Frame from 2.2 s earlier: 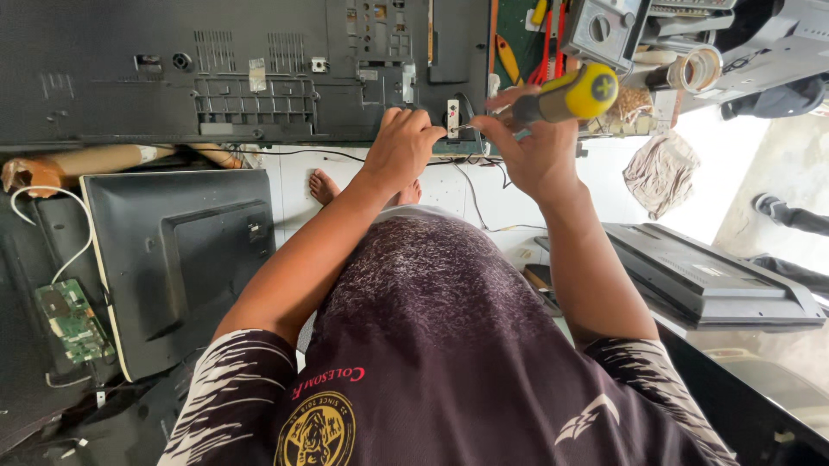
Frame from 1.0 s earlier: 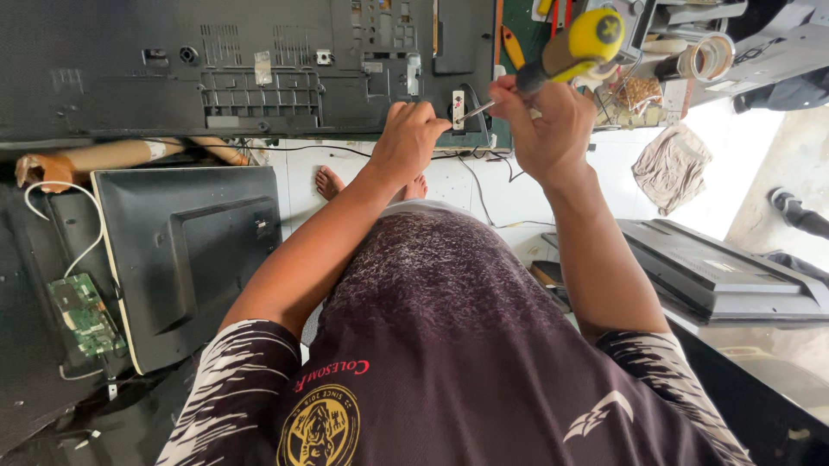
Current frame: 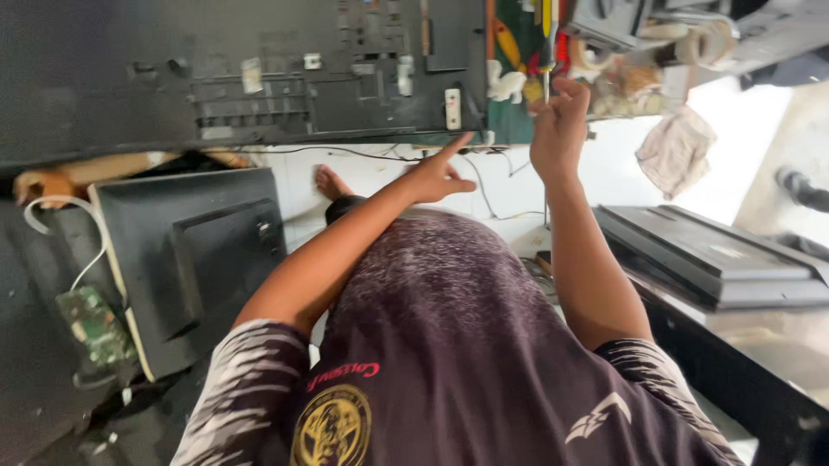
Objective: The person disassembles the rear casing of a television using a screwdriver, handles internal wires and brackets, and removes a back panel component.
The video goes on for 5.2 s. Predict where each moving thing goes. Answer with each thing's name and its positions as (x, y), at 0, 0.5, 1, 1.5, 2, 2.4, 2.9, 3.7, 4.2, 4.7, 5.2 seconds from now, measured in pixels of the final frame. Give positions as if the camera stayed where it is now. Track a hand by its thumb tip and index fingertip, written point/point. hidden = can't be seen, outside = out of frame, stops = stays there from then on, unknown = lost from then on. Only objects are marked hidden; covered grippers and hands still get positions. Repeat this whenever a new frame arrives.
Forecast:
small black module with long cable: hidden (435, 143) (414, 156) (379, 174) (288, 160) (154, 218) (26, 150) (26, 124) (43, 126) (36, 133) (63, 145)
left hand: (479, 194)/(476, 141) (440, 145)/(454, 143) (403, 116)/(411, 113) (385, 187)/(390, 175) (301, 172)/(310, 172) (177, 217)/(187, 218) (5, 120)/(17, 90) outside (38, 144)/(26, 121) (45, 153)/(48, 136) (37, 154)/(64, 150)
right hand: (555, 115)/(557, 88) (527, 72)/(509, 49) (422, 186)/(417, 163) (387, 125)/(392, 124) (339, 149)/(319, 139) (333, 76)/(330, 78) (200, 52)/(203, 24) (75, 131)/(72, 116) (69, 127)/(76, 125) (37, 118)/(23, 106) (87, 140)/(71, 138)

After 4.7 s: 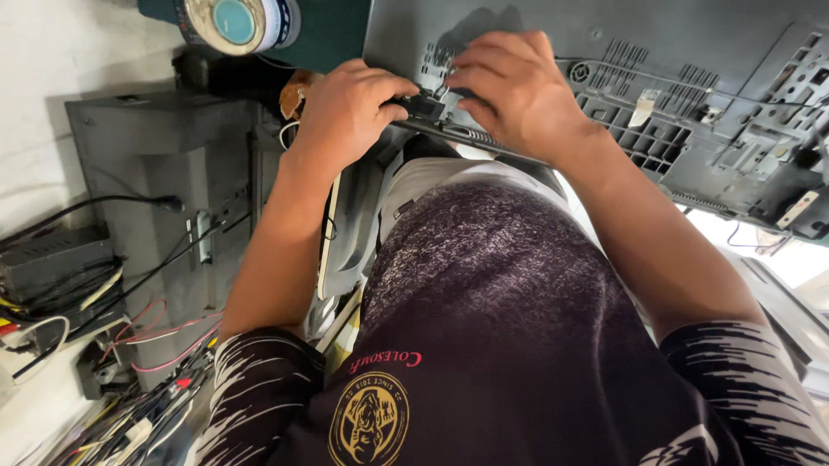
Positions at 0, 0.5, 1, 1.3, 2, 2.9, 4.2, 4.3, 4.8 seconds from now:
left hand: (403, 117)/(412, 99) (396, 116)/(416, 116) (385, 106)/(389, 102) (361, 117)/(344, 107) (409, 127)/(390, 105) (417, 127)/(394, 102) (426, 117)/(401, 108) (425, 118)/(401, 107) (420, 125)/(399, 103)
right hand: (457, 105)/(453, 88) (448, 116)/(437, 111) (447, 119)/(441, 112) (452, 109)/(447, 106) (444, 107)/(441, 103) (452, 104)/(446, 104) (452, 110)/(450, 105) (452, 110)/(450, 104) (455, 114)/(451, 113)

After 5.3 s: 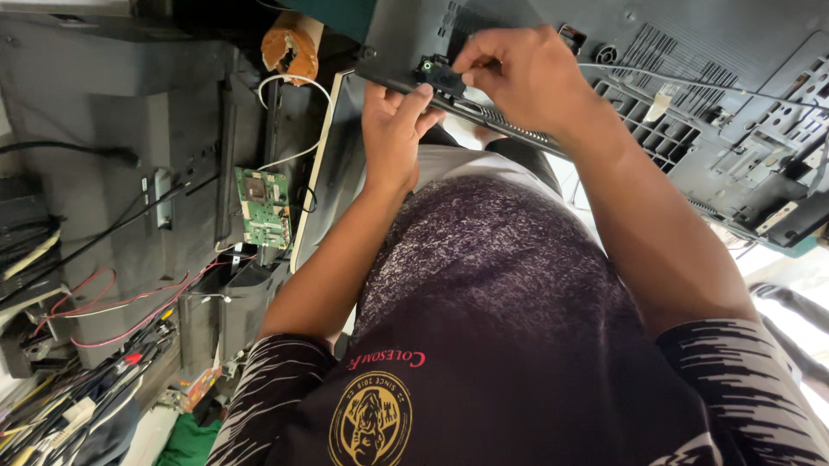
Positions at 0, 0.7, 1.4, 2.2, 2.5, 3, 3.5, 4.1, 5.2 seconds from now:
large black flat-screen television: (645, 71) (637, 62) (644, 60) (655, 70) (660, 76) (664, 74) (671, 75) (651, 82) (622, 50)
small black module with long cable: (440, 75) (439, 75) (441, 72) (437, 70) (437, 71) (437, 70) (436, 69) (442, 71) (442, 56)
left hand: (426, 96)/(408, 70) (426, 92)/(409, 74) (428, 79)/(407, 73) (431, 85)/(406, 68) (432, 87)/(408, 81) (440, 92)/(409, 81) (452, 92)/(410, 76) (449, 92)/(417, 70) (425, 92)/(409, 66)
right hand: (470, 81)/(460, 76) (455, 109)/(460, 78) (454, 99)/(465, 75) (456, 87)/(462, 81) (464, 84)/(463, 79) (464, 80)/(467, 72) (468, 77)/(468, 73) (470, 78)/(465, 71) (557, 202)/(553, 199)

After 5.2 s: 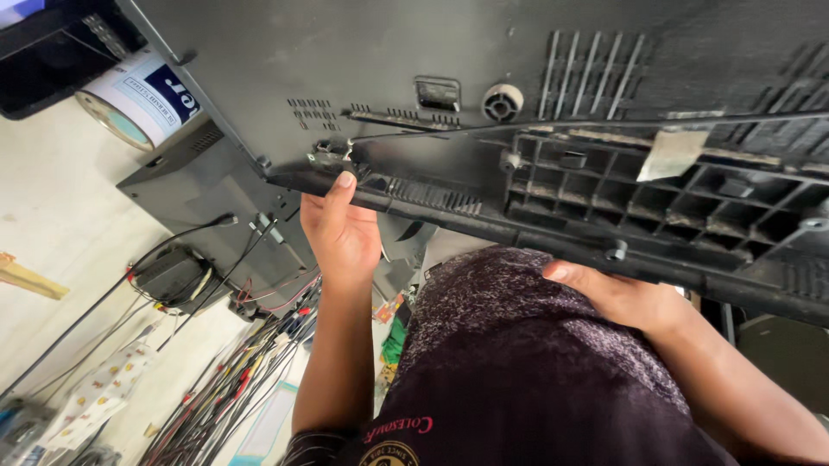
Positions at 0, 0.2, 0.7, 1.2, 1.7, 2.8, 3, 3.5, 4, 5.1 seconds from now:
large black flat-screen television: (557, 91) (570, 96) (561, 70) (509, 42) outside outside stops
small black module with long cable: (332, 155) (332, 157) (368, 143) (363, 158) (339, 159) stops
left hand: (346, 180)/(324, 158) (341, 182)/(326, 162) (375, 153)/(375, 146) (371, 152)/(378, 141) (150, 57)/(150, 37) (115, 120)/(164, 116) (365, 328)/(400, 294) (647, 439)/(656, 409) (683, 401)/(696, 375) (410, 260)/(431, 259)
right hand: (559, 273)/(556, 266) (561, 272)/(560, 261) (613, 241)/(608, 225) (635, 239)/(616, 243) (643, 240)/(629, 243) outside outside unknown

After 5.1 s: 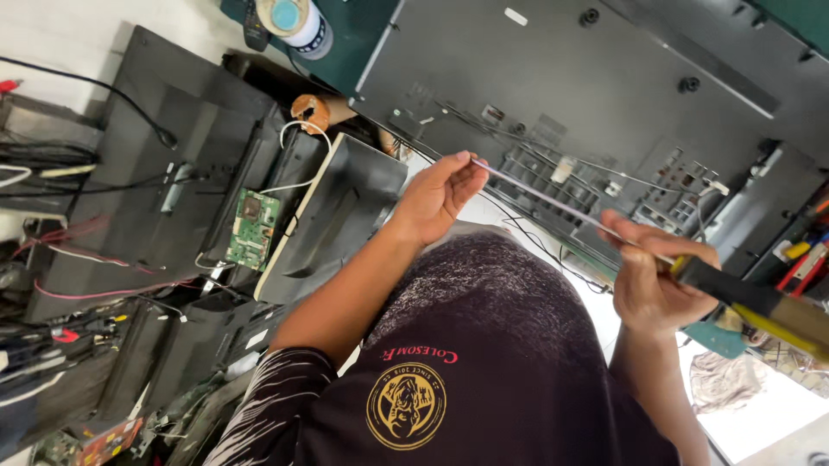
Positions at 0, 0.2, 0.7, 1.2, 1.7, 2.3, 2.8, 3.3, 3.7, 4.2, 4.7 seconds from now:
yellow and black screwdriver: (674, 265) (617, 196) (475, 107) (451, 98) (410, 55) (416, 75) (402, 42) (401, 51) (393, 30) (489, 186) (820, 313)
left hand: (466, 162)/(477, 166) (427, 134)/(440, 140) (404, 123)/(399, 122) (404, 124)/(396, 118) (394, 121)/(393, 127) (397, 121)/(395, 124) (397, 120)/(393, 124) (396, 119)/(389, 113) (414, 135)/(415, 137) (398, 126)/(388, 111) (411, 116)/(371, 116)
right hand: (629, 258)/(653, 247) (562, 182)/(586, 177) (424, 102)/(442, 103) (397, 98)/(411, 95) (380, 73)/(386, 75) (365, 83)/(407, 97) (366, 77)/(386, 80) (371, 71)/(398, 78) (388, 74)/(406, 67) (524, 168)/(507, 136) (737, 356)/(748, 329)

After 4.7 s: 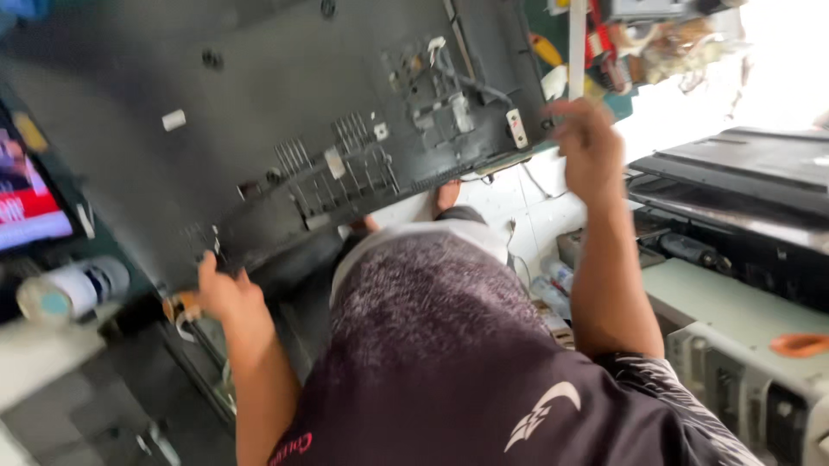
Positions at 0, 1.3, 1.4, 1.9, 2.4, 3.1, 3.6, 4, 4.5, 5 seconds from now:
left hand: (200, 255)/(190, 278) (202, 265)/(202, 257) (186, 267)/(184, 259) (198, 241)/(197, 240) (187, 242)/(189, 228) (243, 271)/(197, 233) (243, 271)/(195, 236) (235, 272)/(197, 237) (227, 275)/(194, 237) (227, 272)/(194, 236)
right hand: (568, 148)/(550, 121) (347, 136)/(328, 127) (343, 136)/(329, 129) (301, 178)/(291, 170) (249, 200)/(232, 202) (255, 215)/(246, 209) (245, 223)/(230, 219) (240, 224)/(228, 221) (232, 223)/(218, 224) (251, 212)/(234, 218)

